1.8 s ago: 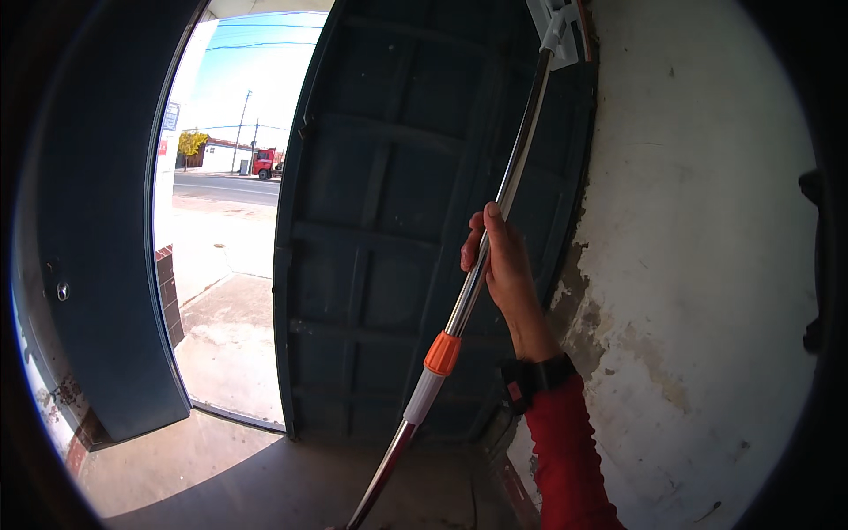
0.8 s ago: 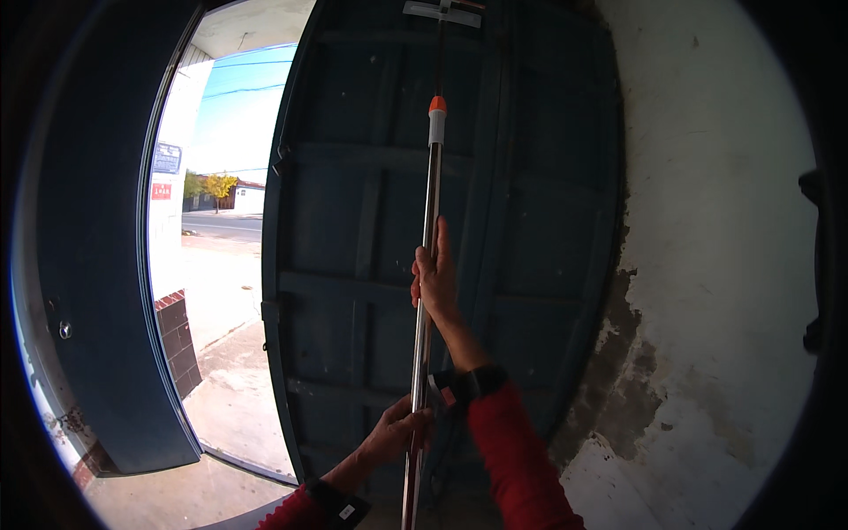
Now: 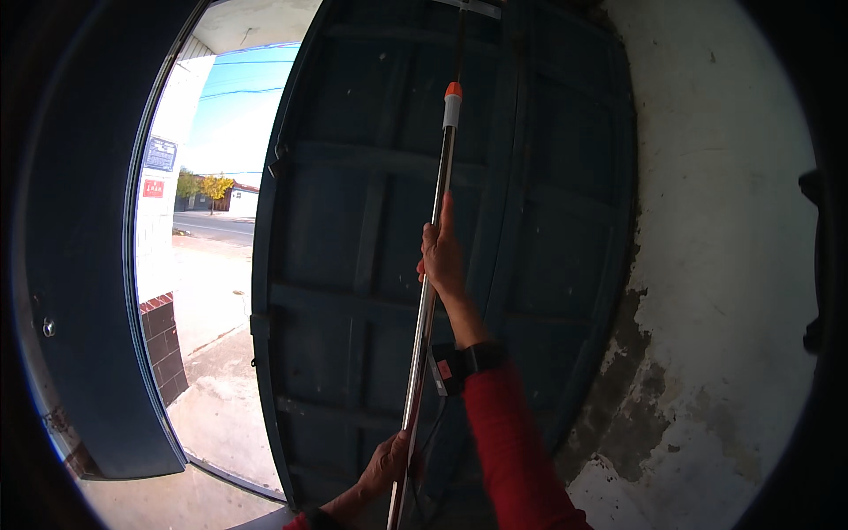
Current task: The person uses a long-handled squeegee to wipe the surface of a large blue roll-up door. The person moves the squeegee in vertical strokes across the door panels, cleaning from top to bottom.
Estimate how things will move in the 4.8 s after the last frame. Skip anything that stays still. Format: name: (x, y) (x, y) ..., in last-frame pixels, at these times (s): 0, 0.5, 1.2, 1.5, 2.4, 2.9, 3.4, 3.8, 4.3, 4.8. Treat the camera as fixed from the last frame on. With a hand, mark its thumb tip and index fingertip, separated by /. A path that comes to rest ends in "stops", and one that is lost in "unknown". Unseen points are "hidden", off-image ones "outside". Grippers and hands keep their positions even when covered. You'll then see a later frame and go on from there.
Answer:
long-handled squeegee with orange collar: (443, 172) (375, 222) (412, 201) (439, 145) (387, 227) (405, 180) (415, 187) (411, 195) (431, 139) (443, 202)
left hand: (404, 431)/(417, 455) (350, 467)/(361, 490) (372, 458)/(377, 485) (400, 406)/(407, 436) (328, 485)/(334, 506) (354, 468)/(356, 488) (366, 443)/(370, 469) (375, 450)/(380, 481) (391, 402)/(394, 438) (403, 457)/(403, 489)
right hand: (426, 226)/(451, 195) (352, 302)/(379, 261) (385, 266)/(418, 230) (420, 194)/(450, 162) (352, 300)/(394, 261) (378, 245)/(415, 207) (396, 248)/(429, 210) (394, 262)/(427, 219) (420, 191)/(453, 155) (430, 268)/(461, 227)

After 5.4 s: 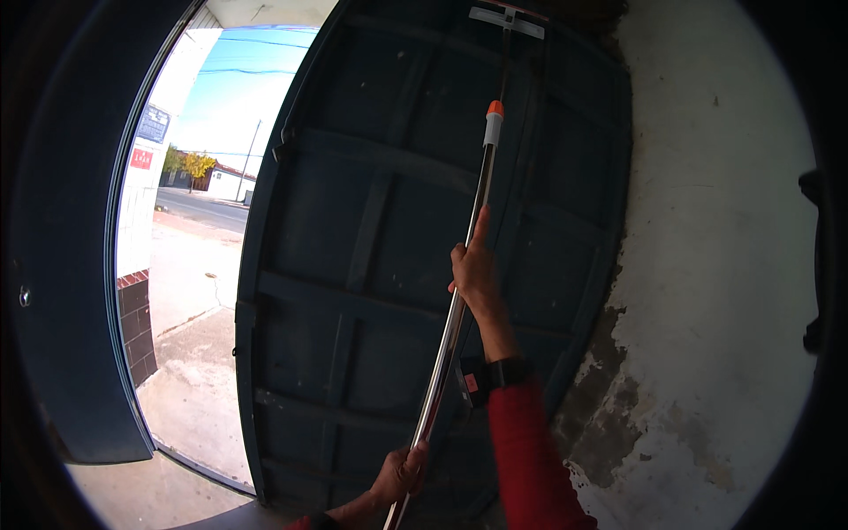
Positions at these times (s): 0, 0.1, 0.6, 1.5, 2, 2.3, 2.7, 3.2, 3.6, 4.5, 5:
long-handled squeegee with orange collar: (482, 185) (488, 158) (468, 253) (462, 226) (480, 230) (482, 260) (477, 271) (479, 264) (489, 236) (430, 196) (287, 189)
left hand: (425, 441)/(423, 471) (433, 411)/(429, 443) (408, 490)/(408, 516) (408, 483)/(410, 509) (414, 484)/(415, 508) (418, 498)/(419, 519) (421, 504)/(422, 523) (418, 501)/(418, 517) (413, 496)/(413, 511) (380, 507)/(379, 517) (279, 490)/(280, 498)
right hand: (459, 249)/(491, 213) (468, 213)/(500, 181) (443, 323)/(476, 287) (442, 299)/(470, 257) (453, 306)/(487, 263) (454, 332)/(487, 292) (449, 349)/(482, 308) (449, 343)/(483, 300) (460, 314)/(495, 271) (397, 293)/(438, 241) (256, 268)/(293, 221)

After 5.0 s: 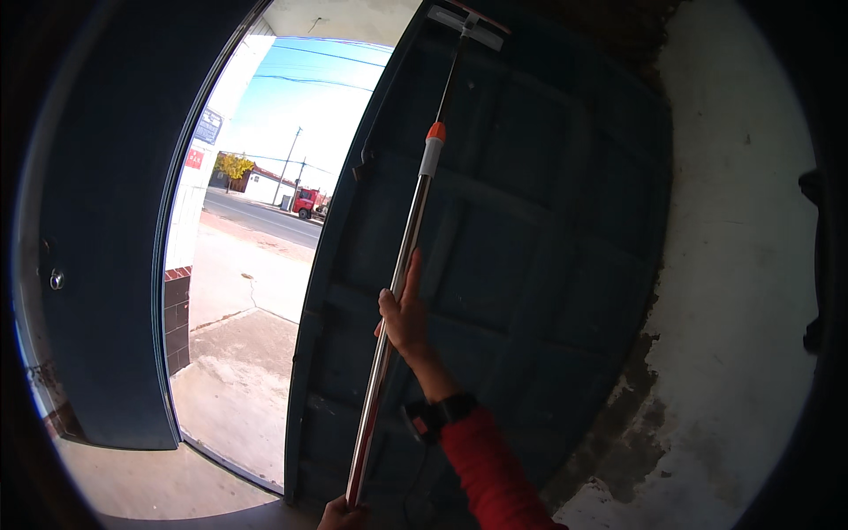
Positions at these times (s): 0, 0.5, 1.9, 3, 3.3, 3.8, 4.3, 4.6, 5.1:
long-handled squeegee with orange collar: (412, 223) (379, 216) (411, 155) (378, 207) (403, 153) (372, 183) (359, 197) (396, 144) (409, 155)
left hand: (368, 490)/(366, 498) (330, 484)/(329, 489) (366, 428)/(361, 434) (349, 467)/(344, 473) (366, 416)/(361, 424) (335, 449)/(328, 456) (322, 453)/(317, 460) (351, 402)/(344, 409) (362, 412)/(357, 418)
right hand: (385, 292)/(421, 253) (345, 281)/(383, 245) (390, 203)/(423, 173) (353, 266)/(381, 231) (383, 193)/(412, 166) (346, 233)/(371, 203) (332, 255)/(349, 226) (375, 179)/(385, 171) (389, 188)/(398, 184)

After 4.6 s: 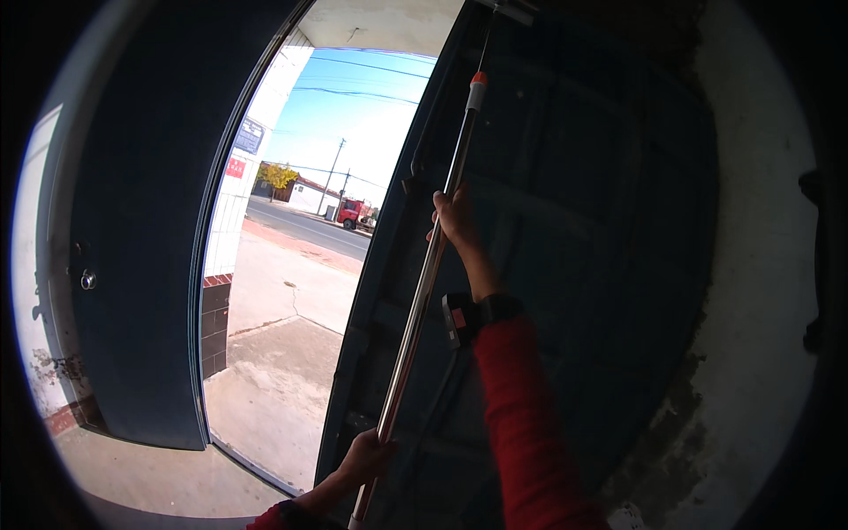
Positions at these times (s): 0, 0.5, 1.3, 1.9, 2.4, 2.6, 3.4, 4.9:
long-handled squeegee with orange collar: (460, 152) (475, 166) (403, 192) (386, 204) (413, 165) (430, 143) (455, 211) (476, 209)
left hand: (400, 441)/(391, 447) (411, 452)/(404, 457) (330, 487)/(323, 494) (301, 488)/(295, 496) (344, 463)/(335, 470) (367, 435)/(358, 444) (374, 502)/(370, 506) (415, 482)/(415, 486)
right hand: (434, 193)/(445, 184) (451, 204)/(460, 199) (368, 251)/(379, 241) (342, 268)/(354, 254) (381, 217)/(390, 209) (405, 183)/(412, 181) (416, 277)/(426, 268) (453, 263)/(468, 261)

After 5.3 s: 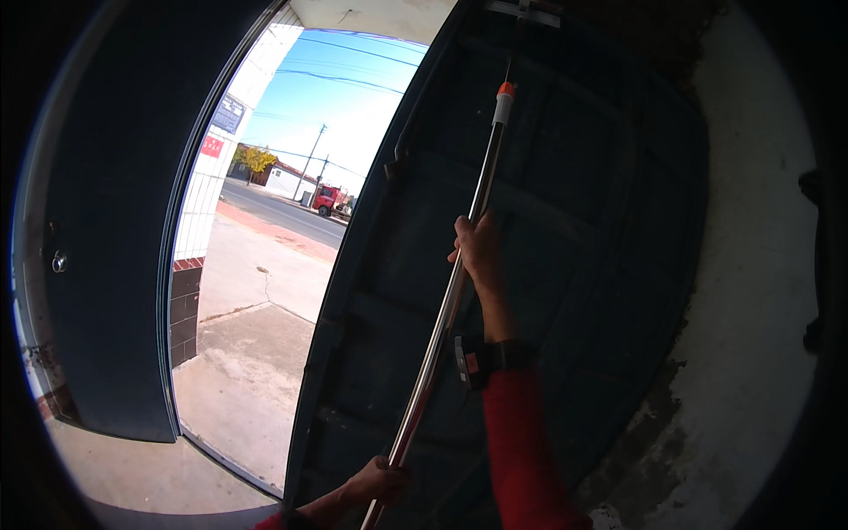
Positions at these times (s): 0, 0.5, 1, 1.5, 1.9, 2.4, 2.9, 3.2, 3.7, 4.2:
long-handled squeegee with orange collar: (488, 170) (458, 233) (502, 167) (480, 271) (488, 250) (509, 176) (454, 274) (487, 241) (543, 138) (496, 125)
left hand: (410, 476)/(407, 482) (386, 521)/(382, 527) (418, 466)/(413, 473) outside outside (416, 472)/(408, 477) (380, 529)/outside (393, 527)/outside (394, 490)/(389, 495) (394, 482)/(390, 485)
right hand: (459, 217)/(464, 220) (416, 307)/(420, 307) (473, 208)/(477, 218) (437, 334)/(441, 343) (443, 314)/(446, 322) (478, 219)/(480, 230) (414, 340)/(419, 347) (443, 310)/(447, 315) (508, 172)/(510, 185) (465, 160)/(465, 168)

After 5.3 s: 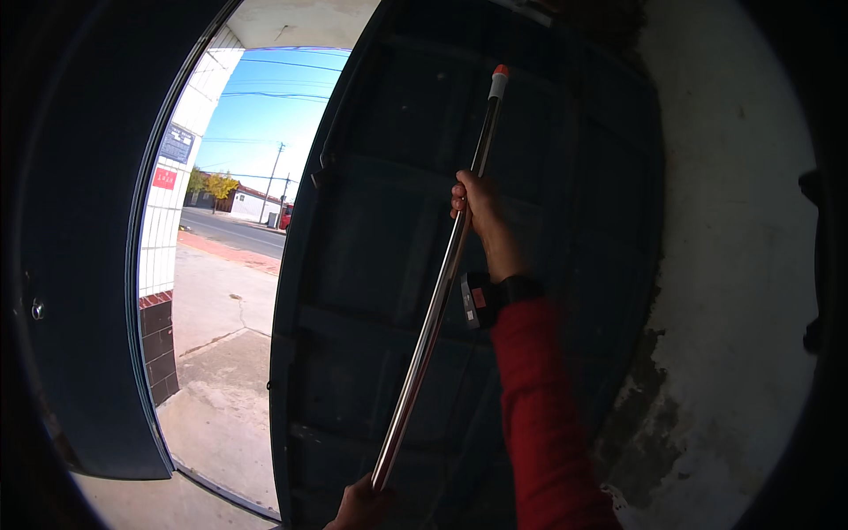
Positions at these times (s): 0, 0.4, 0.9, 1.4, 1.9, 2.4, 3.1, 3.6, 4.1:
long-handled squeegee with orange collar: (484, 139) (526, 135) (491, 206) (510, 174) (482, 224) (401, 297) (319, 291) (447, 285) (455, 293)
left hand: (394, 484)/(391, 483) (418, 482)/(413, 480) (373, 517)/(369, 513) (393, 507)/(388, 502) outside outside outside outside outside
right hand: (457, 174)/(459, 181) (500, 168)/(503, 178) (450, 257)/(450, 268) (479, 216)/(480, 226) (431, 281)/(429, 286) (318, 374)/(319, 376) (241, 379)/(248, 380) (387, 376)/(391, 376) (403, 397)/(404, 396)

